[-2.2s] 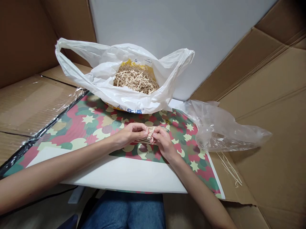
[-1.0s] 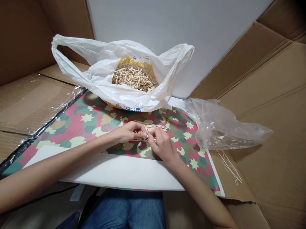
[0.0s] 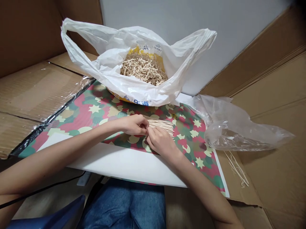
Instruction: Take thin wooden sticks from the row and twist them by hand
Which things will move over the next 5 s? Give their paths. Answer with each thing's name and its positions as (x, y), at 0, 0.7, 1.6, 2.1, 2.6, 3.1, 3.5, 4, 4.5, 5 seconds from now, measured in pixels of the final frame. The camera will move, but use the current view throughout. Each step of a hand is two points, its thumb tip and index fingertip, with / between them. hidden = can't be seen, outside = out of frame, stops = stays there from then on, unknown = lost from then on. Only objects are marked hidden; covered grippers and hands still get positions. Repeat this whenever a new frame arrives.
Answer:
thin pale wooden stick: (147, 131) (149, 132) (155, 132) (155, 131) (155, 135) (154, 135) (153, 131) stops
left hand: (146, 133)/(144, 134) (148, 134)/(146, 136) (156, 131)/(152, 131) (155, 129)/(154, 130) (151, 131)/(153, 133) (153, 132)/(149, 133) (150, 128)/(148, 130) (152, 128)/(150, 131) (149, 124)/(150, 126) (150, 122)/(150, 125)
right hand: (149, 135)/(147, 133) (152, 133)/(152, 138) (153, 129)/(158, 133) (156, 130)/(158, 134) (156, 132)/(158, 134) (155, 131)/(157, 132) (160, 122)/(155, 130) (152, 134)/(151, 129) (153, 131)/(154, 133) (153, 130)/(156, 135)

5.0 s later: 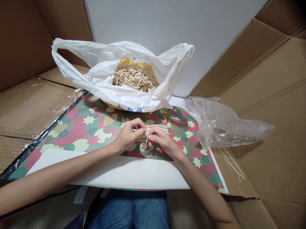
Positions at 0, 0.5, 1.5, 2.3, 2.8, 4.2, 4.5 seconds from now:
thin pale wooden stick: (147, 135) (149, 136) (150, 135) (149, 145) (149, 144) (147, 138) (160, 170)
left hand: (145, 129)/(145, 132) (151, 136)/(147, 135) (149, 134)/(143, 138) (150, 142)/(146, 146) (150, 142)/(139, 149) (142, 134)/(144, 135) (144, 152)/(149, 155)
right hand: (149, 136)/(152, 141) (151, 137)/(151, 142) (156, 132)/(154, 139) (151, 144)/(152, 152) (152, 147)/(156, 155) (160, 128)/(156, 129) (159, 126)/(156, 128)

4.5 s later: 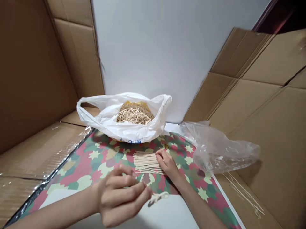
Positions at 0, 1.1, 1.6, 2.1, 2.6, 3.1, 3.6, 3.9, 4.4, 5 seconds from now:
thin pale wooden stick: hidden hidden hidden hidden (149, 168) (153, 172) (154, 168) (153, 169) (150, 162) (151, 158)
left hand: (143, 181)/(147, 184) (143, 156)/(141, 156) (142, 158)/(139, 160) (144, 160)/(142, 162) (150, 167)/(152, 161) (148, 159)/(149, 160) (151, 163)/(152, 161) (151, 162)/(149, 160) (146, 154)/(143, 154) (149, 160)/(148, 160)
right hand: (158, 154)/(155, 157) (153, 169)/(154, 171) (154, 168)/(153, 167) (154, 165)/(153, 165) (155, 163)/(157, 165) (151, 163)/(151, 167) (151, 163)/(152, 167) (150, 164)/(152, 168) (153, 163)/(152, 169) (154, 159)/(155, 163)

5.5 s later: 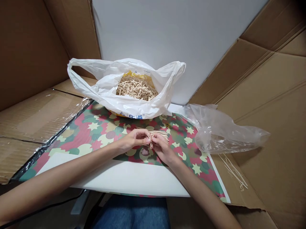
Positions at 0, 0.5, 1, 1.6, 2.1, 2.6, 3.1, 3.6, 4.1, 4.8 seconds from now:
thin pale wooden stick: (151, 139) (145, 145) (145, 144) (148, 142) (149, 142) (147, 144) (151, 142) (150, 144) (150, 135) (147, 139)
left hand: (152, 142)/(150, 142) (145, 148)/(142, 149) (145, 146)/(143, 148) (149, 142)/(145, 140) (150, 142)/(147, 146) (149, 145)/(146, 147) (147, 140)/(148, 139) (148, 143)/(146, 143) (146, 139)/(145, 141) (146, 138)/(145, 140)
right hand: (152, 138)/(152, 141) (148, 147)/(147, 151) (147, 146)/(149, 147) (148, 143)/(151, 146) (149, 140)/(153, 142) (150, 143)/(152, 147) (153, 140)/(154, 143) (151, 139)/(154, 147) (155, 134)/(154, 135) (150, 141)/(150, 144)

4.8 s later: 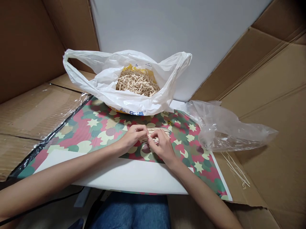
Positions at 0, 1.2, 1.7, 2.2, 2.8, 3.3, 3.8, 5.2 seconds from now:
left hand: (147, 135)/(146, 137) (151, 135)/(141, 140) (146, 127)/(143, 134) (148, 135)/(147, 137) (150, 136)/(147, 140) (151, 135)/(147, 139) (149, 131)/(145, 137) (150, 136)/(147, 141)
right hand: (151, 139)/(152, 141) (156, 140)/(158, 145) (156, 137)/(157, 142) (158, 131)/(156, 135) (153, 137)/(156, 145) (150, 138)/(149, 144) (154, 139)/(156, 147) (156, 135)/(156, 137)

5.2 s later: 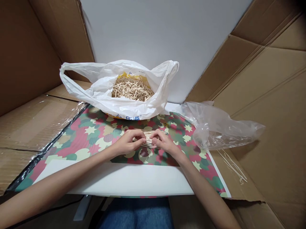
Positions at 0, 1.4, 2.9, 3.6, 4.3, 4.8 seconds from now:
thin pale wooden stick: (149, 141) (149, 146) (149, 144) (148, 150) (147, 149) (185, 187)
left hand: (146, 140)/(144, 144) (144, 146)/(142, 149) (146, 142)/(142, 148) (145, 152)/(141, 157) (143, 139)/(140, 151) (139, 130)/(142, 144)
right hand: (152, 138)/(152, 140) (150, 144)/(151, 144) (153, 142)/(156, 146) (147, 156)/(149, 151) (151, 148)/(154, 152) (169, 150)/(160, 146)

